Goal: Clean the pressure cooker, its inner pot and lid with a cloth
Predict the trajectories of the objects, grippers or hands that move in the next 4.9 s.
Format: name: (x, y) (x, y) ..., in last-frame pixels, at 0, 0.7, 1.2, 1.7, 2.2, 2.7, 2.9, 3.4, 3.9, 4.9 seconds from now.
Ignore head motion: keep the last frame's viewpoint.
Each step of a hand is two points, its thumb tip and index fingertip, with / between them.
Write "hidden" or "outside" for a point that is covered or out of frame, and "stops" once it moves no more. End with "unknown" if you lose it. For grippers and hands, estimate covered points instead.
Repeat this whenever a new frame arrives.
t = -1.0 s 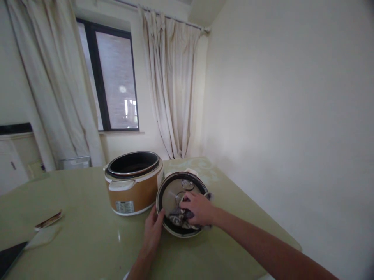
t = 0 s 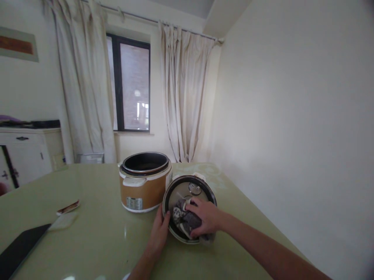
gray cleaning cloth: (188, 219) (182, 216) (189, 204) (186, 218) (184, 201) (186, 216) (188, 209) (180, 206) (189, 216) (183, 220)
right hand: (192, 238)/(184, 209) (175, 223)/(173, 203) (184, 207)/(182, 192) (183, 227)/(178, 209) (179, 201)/(178, 189) (181, 224)/(178, 207) (181, 210)/(181, 198) (173, 205)/(175, 195) (186, 222)/(183, 208) (177, 220)/(177, 207)

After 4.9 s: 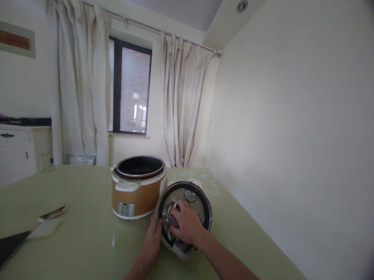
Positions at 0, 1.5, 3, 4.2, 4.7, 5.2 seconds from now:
gray cleaning cloth: (176, 228) (177, 227) (183, 230) (180, 212) (176, 219) (188, 228)
right hand: (170, 227)/(170, 213) (169, 235)/(167, 215) (180, 238)/(173, 226) (172, 208)/(174, 195) (167, 219)/(167, 203) (183, 239)/(178, 221)

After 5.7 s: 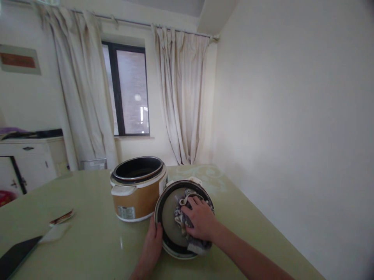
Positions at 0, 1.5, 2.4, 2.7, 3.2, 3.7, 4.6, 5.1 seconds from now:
gray cleaning cloth: (189, 222) (185, 234) (172, 217) (180, 233) (182, 217) (175, 228) (175, 224) (190, 221)
right hand: (185, 229)/(182, 209) (179, 241)/(176, 226) (162, 218)/(165, 205) (177, 246)/(174, 229) (173, 205)/(175, 195) (172, 245)/(169, 227) (168, 233)/(165, 207) (185, 218)/(183, 201)

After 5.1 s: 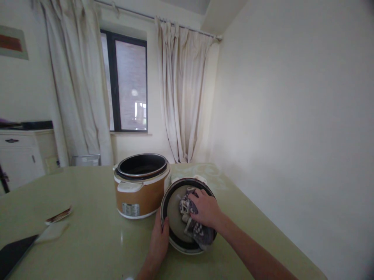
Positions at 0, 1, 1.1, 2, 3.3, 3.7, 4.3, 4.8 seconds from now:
gray cleaning cloth: (195, 218) (191, 227) (190, 225) (182, 233) (206, 202) (201, 238) (189, 209) (186, 236)
right hand: (190, 215)/(188, 199) (183, 227)/(184, 210) (181, 234)/(185, 207) (179, 247)/(171, 222) (207, 208)/(198, 195) (203, 253)/(191, 234) (178, 211)/(175, 199) (182, 253)/(176, 225)

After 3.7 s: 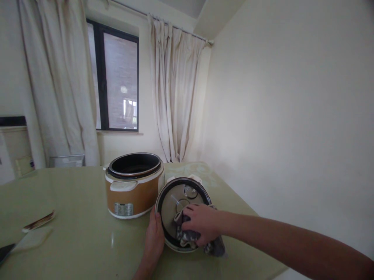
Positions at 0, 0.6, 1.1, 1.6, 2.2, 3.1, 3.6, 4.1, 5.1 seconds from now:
gray cleaning cloth: (195, 231) (183, 206) (180, 230) (176, 220) (187, 223) (171, 220) (167, 227) (175, 234) (192, 213)
left hand: (157, 211)/(159, 203) (157, 212)/(157, 204) (156, 213)/(157, 205) (157, 214)/(158, 205) (158, 212)/(159, 204) (160, 213)/(166, 208) (151, 210)/(161, 207) (158, 212)/(161, 209) (162, 215)/(163, 204)
right hand: (196, 245)/(185, 228) (172, 207)/(170, 196) (176, 246)/(170, 221) (172, 226)/(166, 209) (185, 233)/(181, 213) (171, 229)/(166, 214) (165, 244)/(165, 219) (175, 246)/(164, 225) (201, 230)/(186, 210)

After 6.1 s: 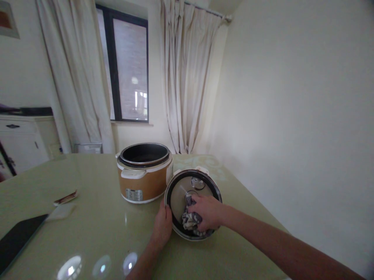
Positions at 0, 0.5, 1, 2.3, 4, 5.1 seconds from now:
gray cleaning cloth: (192, 217) (175, 199) (205, 197) (185, 216) (213, 215) (198, 196)
left hand: (169, 204)/(170, 195) (168, 206)/(169, 198) (168, 203)/(169, 196) (167, 204)/(169, 196) (208, 225)/(210, 205) (186, 193)/(194, 186)
right hand: (199, 231)/(190, 216) (174, 206)/(172, 194) (203, 197)/(198, 191) (186, 226)/(180, 212) (217, 189)/(213, 192) unknown

